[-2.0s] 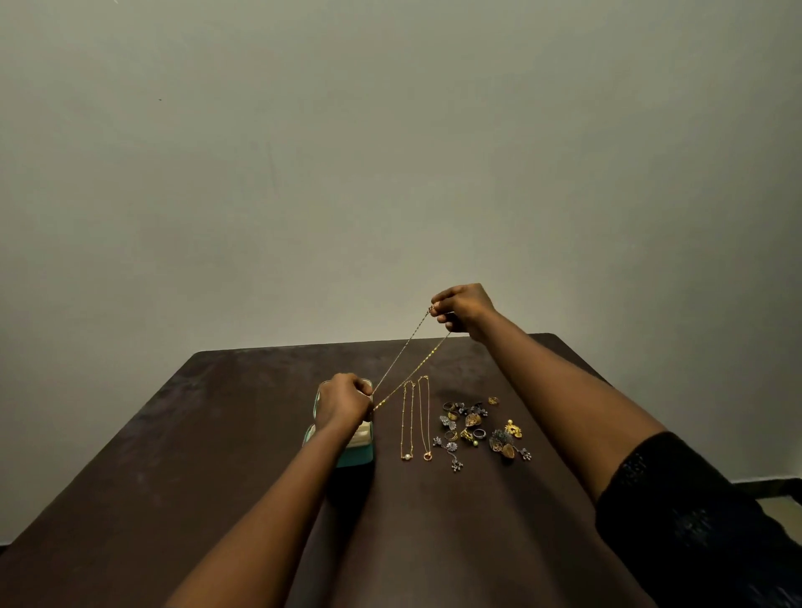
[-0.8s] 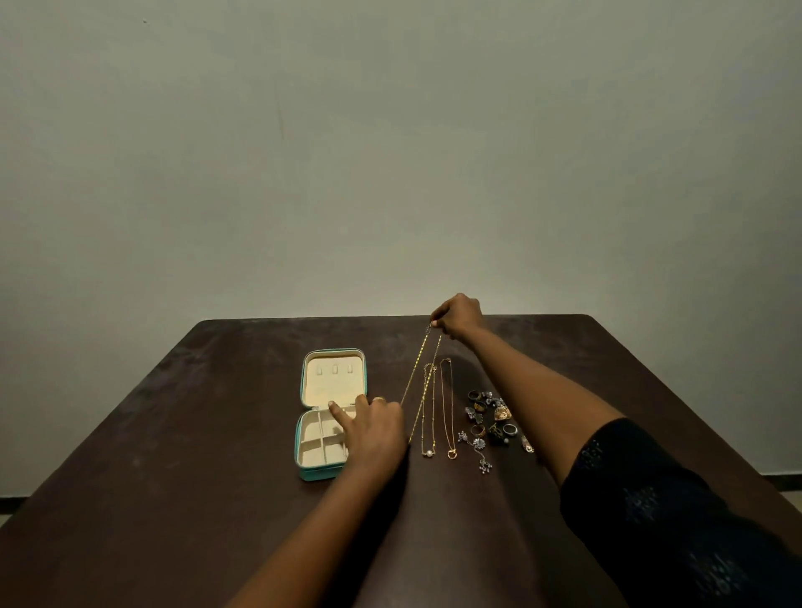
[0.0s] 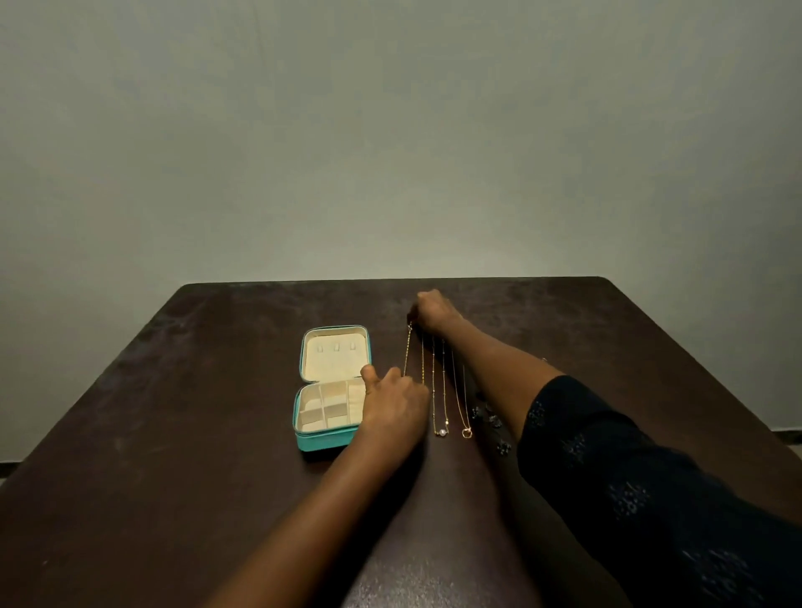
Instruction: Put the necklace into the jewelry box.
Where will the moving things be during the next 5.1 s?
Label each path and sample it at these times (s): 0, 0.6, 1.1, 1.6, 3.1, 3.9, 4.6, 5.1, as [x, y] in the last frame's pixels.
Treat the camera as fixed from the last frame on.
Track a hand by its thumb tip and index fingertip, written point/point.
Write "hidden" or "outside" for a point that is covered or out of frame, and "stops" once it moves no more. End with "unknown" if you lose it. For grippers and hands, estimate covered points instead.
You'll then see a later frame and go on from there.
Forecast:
gold beaded chain necklace: [415, 366] [413, 370] [416, 379] [414, 384] [417, 394] stops
thin gold necklace with ring pendant: [461, 395] [461, 395] [461, 395] [461, 395] [461, 395] [465, 382] [481, 366] [465, 368]
left hand: [410, 392]/[412, 393] [416, 399]/[422, 398] [394, 375]/[399, 373] [309, 380]/[311, 359] [429, 321]/[431, 310] [465, 325]/[452, 314] [445, 283]/[471, 312] [445, 329]/[473, 360]
right hand: [417, 312]/[419, 309] [416, 326]/[410, 320] [417, 319]/[419, 312] [409, 332]/[406, 325] [467, 325]/[467, 323] [463, 307]/[460, 311] [471, 270]/[463, 272] [456, 252]/[445, 254]

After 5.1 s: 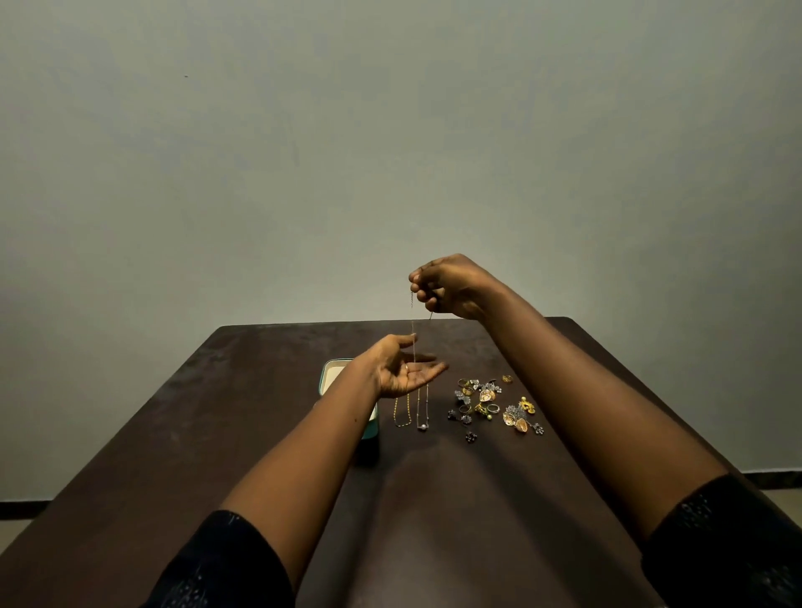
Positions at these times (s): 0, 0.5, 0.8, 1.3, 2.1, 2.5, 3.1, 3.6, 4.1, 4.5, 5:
thin gold necklace with ring pendant: [420, 345] [405, 334] [398, 344] [404, 340] [407, 350] [406, 342] [398, 353] [365, 356] [343, 364] [343, 362] [339, 383]
left hand: [420, 339]/[440, 361] [381, 334]/[394, 328] [394, 332]/[406, 328] [398, 312]/[424, 324] [391, 307]/[432, 322] [383, 320]/[400, 332] [383, 327]/[393, 338] [376, 317]/[386, 323] [351, 331]/[356, 340] [329, 346]/[336, 350] [331, 362]/[328, 362]
right hand: [422, 282]/[413, 282] [411, 310]/[409, 302] [411, 313]/[407, 307] [429, 335]/[425, 327] [416, 341]/[411, 337] [429, 337]/[428, 339] [420, 350]/[419, 348] [394, 366]/[389, 348] [352, 342]/[353, 334] [349, 350]/[343, 348] [348, 367]/[345, 373]

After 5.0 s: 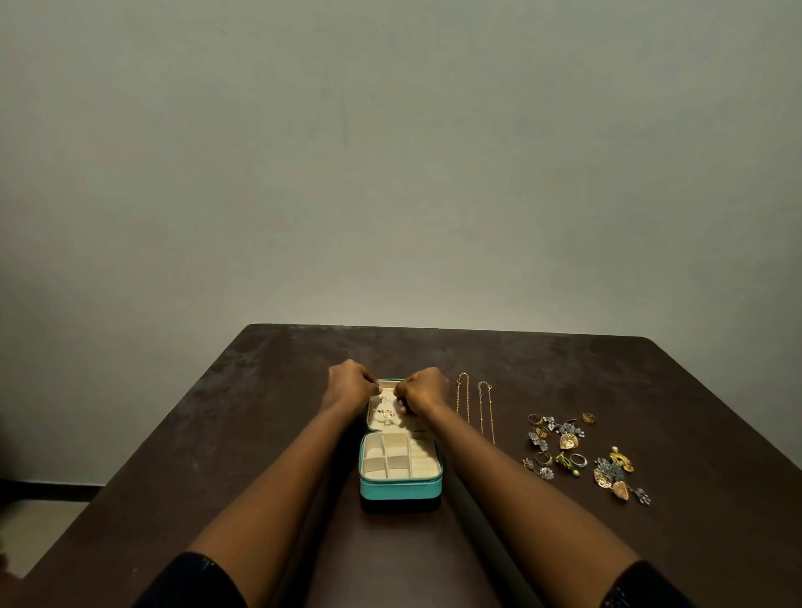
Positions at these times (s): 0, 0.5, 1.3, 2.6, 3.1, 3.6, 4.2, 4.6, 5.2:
thin gold necklace with ring pendant: [387, 411] [384, 415] [386, 421] [401, 423] [406, 435] stops
gold necklace with pearl pendant: [486, 414] [486, 414] [486, 414] [486, 414] [486, 414] [486, 414] [486, 414] [491, 434] [501, 428]
teal jewelry box: [399, 443] [399, 443] [399, 443] [425, 459] [431, 461] [430, 461] [439, 467] stops
left hand: [378, 385]/[374, 383] [373, 394]/[372, 391] [365, 394]/[355, 406] [384, 405]/[395, 407] [388, 409]/[394, 412] [395, 404]/[385, 417] [462, 369]/[458, 365] [479, 372]/[474, 370] [496, 374]/[489, 388]
right hand: [398, 393]/[394, 399] [400, 395]/[386, 402] [405, 401]/[395, 410] [409, 411]/[396, 400] [477, 410]/[451, 404] [525, 403]/[509, 403] [504, 387]/[496, 385] [497, 381]/[492, 382] [507, 367]/[503, 369]

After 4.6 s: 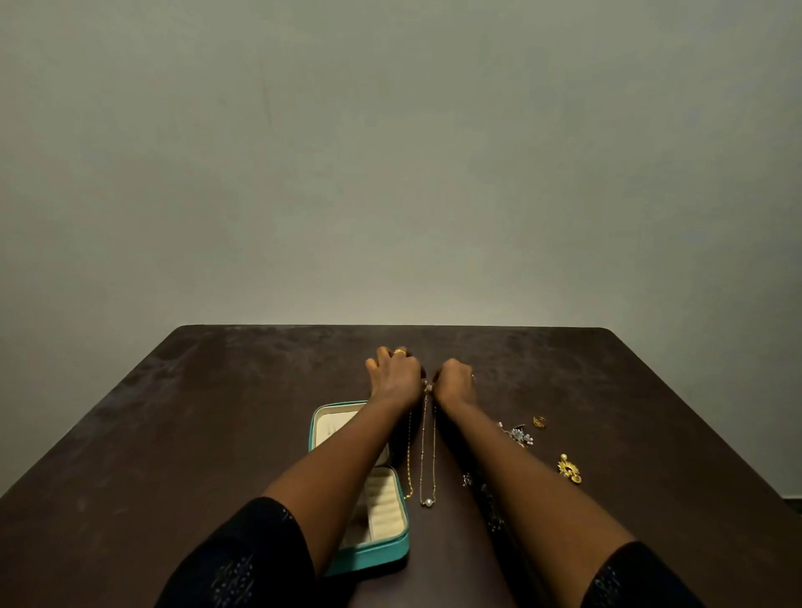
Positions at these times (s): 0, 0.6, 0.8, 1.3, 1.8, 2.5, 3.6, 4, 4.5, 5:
gold necklace with pearl pendant: [429, 445] [433, 445] [439, 452] [454, 457] [463, 465] [487, 517] [438, 541] [460, 492] [441, 488] [415, 494]
left hand: [422, 373]/[419, 370] [438, 377]/[430, 392] [435, 362]/[447, 376] [442, 354]/[498, 412] [399, 369]/[452, 381] [440, 378]/[478, 393] [423, 354]/[475, 412] [425, 379]/[432, 397] [428, 370]/[452, 377] [418, 371]/[429, 390]
right hand: [444, 382]/[440, 382] [451, 368]/[443, 372] [455, 366]/[446, 370] [461, 332]/[457, 342] [479, 345]/[479, 354] [487, 405]/[486, 410] [445, 398]/[426, 406] [461, 399]/[466, 410] [447, 426]/[448, 421] [421, 398]/[409, 371]

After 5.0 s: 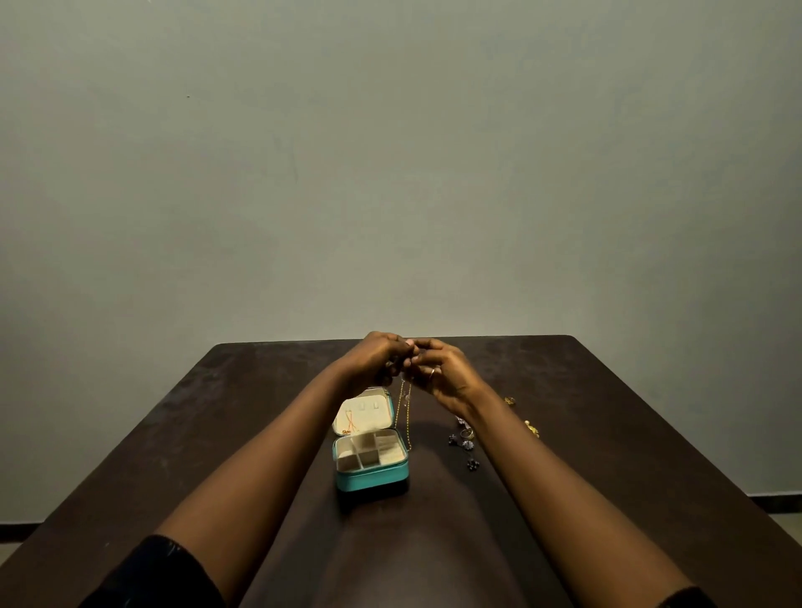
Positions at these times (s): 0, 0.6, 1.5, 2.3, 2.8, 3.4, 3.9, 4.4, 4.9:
gold necklace with pearl pendant: [406, 381] [377, 384] [363, 409] [362, 427] [363, 424] [362, 421] [371, 416] [370, 425] [370, 425]
left hand: [411, 346]/[418, 358] [371, 367]/[377, 376] [350, 388]/[352, 393] [356, 412]/[344, 405] [325, 395]/[321, 400] [337, 400]/[338, 414] [343, 391]/[347, 391] [340, 416]/[344, 427] [358, 380]/[354, 371]
right hand: [413, 367]/[404, 347] [391, 367]/[386, 368] [373, 390]/[367, 391] [378, 399]/[373, 404] [378, 402]/[365, 411] [369, 405]/[361, 410] [397, 414]/[376, 417] [411, 420]/[402, 422] [424, 404]/[417, 406]

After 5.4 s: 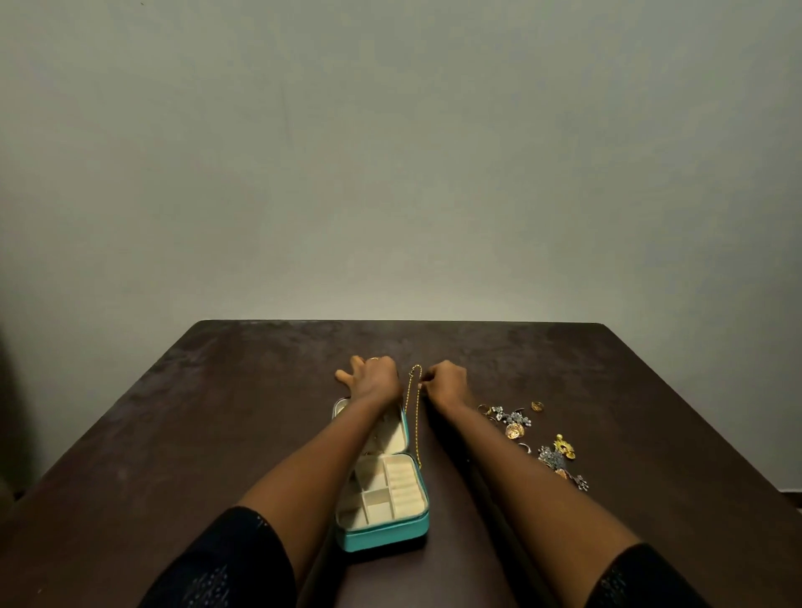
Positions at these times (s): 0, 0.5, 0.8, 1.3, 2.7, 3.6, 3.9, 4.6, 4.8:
gold beaded chain necklace: [412, 414] [412, 414] [423, 411] [462, 398] outside outside outside [401, 538] [386, 491]
left hand: [390, 381]/[391, 380] [393, 381]/[392, 377] [420, 376]/[406, 381] [446, 333]/[461, 343] [440, 352]/[480, 388] [440, 336]/[507, 363] [424, 342]/[482, 382] [391, 376]/[403, 384] [381, 385]/[390, 394]
right hand: [425, 383]/[422, 382] [411, 376]/[409, 374] [424, 374]/[419, 373] [466, 325]/[461, 318] [500, 343]/[500, 332] [461, 378]/[458, 375] [467, 382]/[455, 375] [405, 405]/[399, 402] [401, 399]/[396, 402]

